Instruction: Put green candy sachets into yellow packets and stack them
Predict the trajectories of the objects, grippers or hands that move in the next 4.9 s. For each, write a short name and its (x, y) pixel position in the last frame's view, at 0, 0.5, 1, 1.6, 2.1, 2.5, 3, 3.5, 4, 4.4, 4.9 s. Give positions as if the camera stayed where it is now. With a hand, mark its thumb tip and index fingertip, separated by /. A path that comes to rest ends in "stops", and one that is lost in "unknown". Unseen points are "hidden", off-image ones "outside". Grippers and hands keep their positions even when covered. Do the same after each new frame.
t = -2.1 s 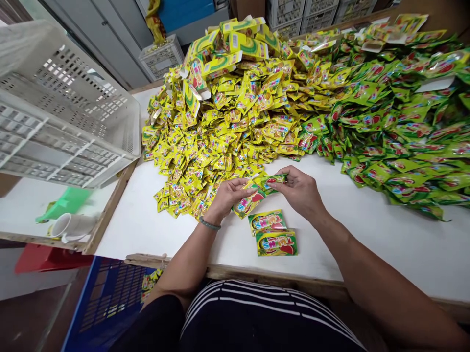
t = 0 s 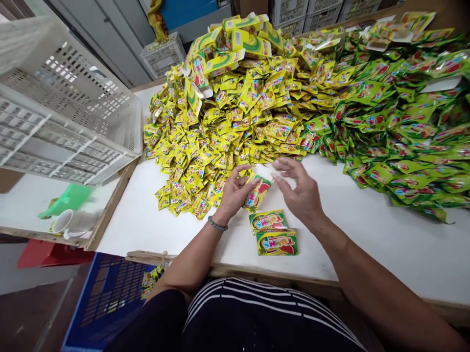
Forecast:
right hand: (272, 179)/(272, 162) (263, 185)/(261, 177) (261, 187)/(262, 184) (262, 187)/(256, 181) (258, 190)/(255, 180) (267, 186)/(265, 186) (268, 182)/(271, 188) (268, 181)/(273, 188) (267, 182)/(271, 184) (268, 190)/(265, 190) (265, 191)/(261, 193)

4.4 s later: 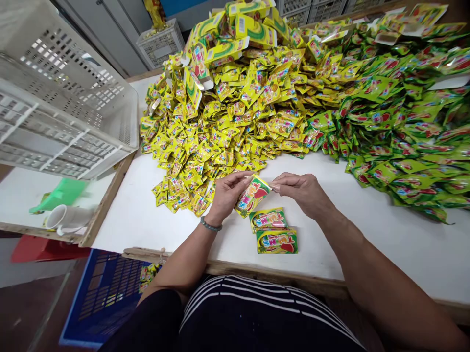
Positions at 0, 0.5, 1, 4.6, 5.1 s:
yellow candy box: (253, 195) (251, 194) (268, 202) hidden hidden
left hand: (254, 180)/(253, 175) (253, 179)/(251, 174) (272, 182)/(266, 170) unknown
right hand: (270, 187)/(266, 188) (266, 188)/(261, 190) (270, 180)/(283, 194) (194, 112)/(193, 96) (327, 175)/(338, 158)

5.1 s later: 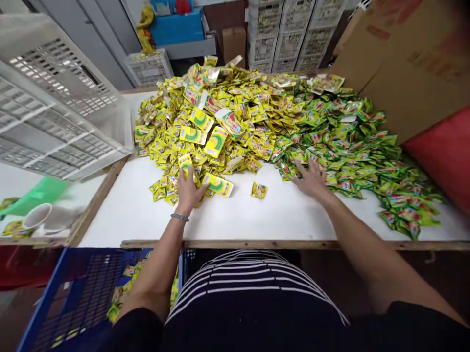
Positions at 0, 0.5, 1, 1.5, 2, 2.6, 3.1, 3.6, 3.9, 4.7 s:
yellow candy box: (229, 121) (229, 121) (229, 121) hidden hidden hidden (236, 169) (241, 169) (236, 182) (243, 190)
green candy sachet: hidden hidden (269, 158) (263, 168) (270, 159) (262, 164) (268, 167) (269, 167) (264, 170) (255, 178)
yellow candy box: (186, 166) (190, 177) stops
yellow candy sachet: (258, 191) (258, 186) (241, 172) (245, 171) (244, 166) (249, 167) hidden hidden hidden hidden
left hand: (207, 181)/(191, 165) (264, 193)/(257, 185) (242, 172)/(241, 175) (255, 166)/(247, 169) (255, 162)/(244, 165) (262, 165)/(250, 164) (251, 172)/(230, 158) (235, 186)/(227, 172) (238, 180)/(234, 177) (248, 186)/(244, 182)
right hand: (291, 171)/(297, 160) (282, 177)/(280, 169) (268, 159)/(273, 166) (262, 166)/(260, 167) (270, 158)/(273, 159) (261, 166)/(263, 162) (260, 168)/(265, 168) (261, 168)/(262, 167) unknown

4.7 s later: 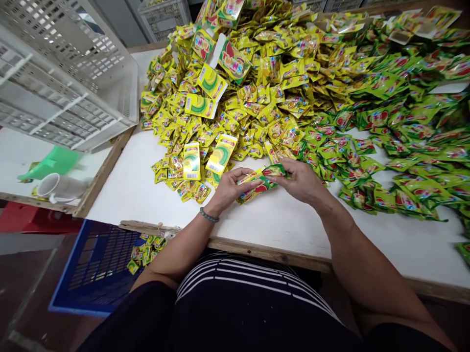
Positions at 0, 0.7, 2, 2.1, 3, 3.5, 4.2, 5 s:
yellow candy box: (254, 186) (252, 185) (251, 183) (250, 185) (248, 187) (247, 190) (243, 192) (257, 226)
left hand: (261, 184)/(256, 176) (259, 181)/(255, 171) (256, 181)/(249, 166) (254, 179)/(245, 163) (249, 175)/(247, 167) (250, 178)/(249, 172) (248, 177)/(240, 168) (259, 176)/(248, 171)
right hand: (267, 176)/(270, 179) (263, 172)/(259, 180) (259, 176)/(260, 162) (258, 178)/(258, 165) (262, 177)/(254, 176) (260, 181)/(256, 180) (253, 185)/(245, 175) (283, 174)/(288, 175)

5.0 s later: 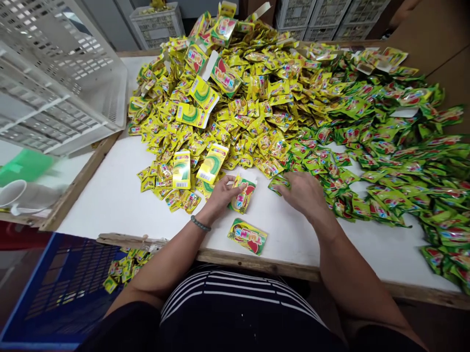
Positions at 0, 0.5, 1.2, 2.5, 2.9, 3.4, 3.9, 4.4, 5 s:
yellow candy box: (242, 194) (238, 198) (241, 199) (244, 201) (242, 186) (238, 185) (243, 192) (242, 198) (241, 198)
green candy sachet: (279, 183) (271, 182) (254, 185) hidden hidden hidden hidden hidden hidden
yellow candy sachet: hidden hidden (273, 167) (251, 187) hidden hidden hidden hidden hidden
left hand: (249, 187)/(239, 182) (248, 192)/(239, 185) (249, 189)/(242, 186) (256, 195)/(248, 186) (246, 180)/(234, 168) (245, 182)/(234, 169) (250, 190)/(243, 179) (249, 188)/(238, 176) (245, 184)/(239, 178)
right hand: (272, 185)/(277, 186) (263, 184)/(272, 186) (268, 167)/(273, 165) (256, 186)/(256, 181) (260, 177)/(264, 169) (247, 185)/(247, 176) (249, 186)/(252, 170) (248, 185)/(245, 186) (250, 188)/(244, 188)

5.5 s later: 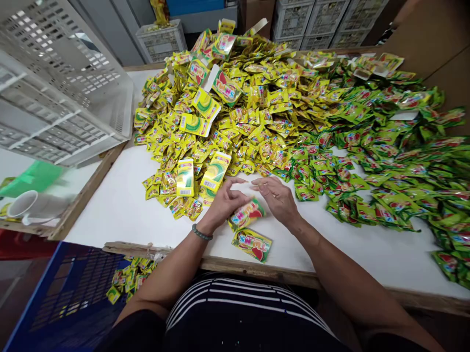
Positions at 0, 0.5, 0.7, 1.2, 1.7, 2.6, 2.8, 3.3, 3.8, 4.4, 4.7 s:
yellow candy box: (248, 213) (257, 238) stops
yellow candy box: (215, 171) (223, 171) (234, 176) (248, 194) (254, 203) (248, 199) (248, 201) (249, 205) (251, 203) (251, 202) (252, 199)
yellow candy sachet: hidden hidden (279, 175) (274, 172) (265, 185) (259, 183) (258, 184) hidden hidden hidden hidden
green candy sachet: hidden hidden hidden hidden hidden (307, 171) (297, 169) (265, 188) (269, 177) (262, 185) (261, 184)
left hand: (258, 199)/(250, 186) (233, 181)/(217, 162) (242, 187)/(233, 169) (250, 190)/(256, 186) (264, 202)/(260, 195) (257, 190)/(250, 185) (258, 192)/(250, 188) (260, 195)/(255, 189) (259, 191)/(253, 187) (262, 198)/(256, 185) (260, 196)/(253, 180)
right hand: (259, 184)/(249, 185) (272, 175)/(270, 177) (276, 173)/(276, 165) (273, 171)/(282, 172) (264, 184)/(269, 185) (315, 177)/(309, 173) (304, 169)/(301, 160) (265, 186)/(264, 175) (270, 176)/(280, 176) (262, 184)/(268, 185) (264, 182)/(266, 176)

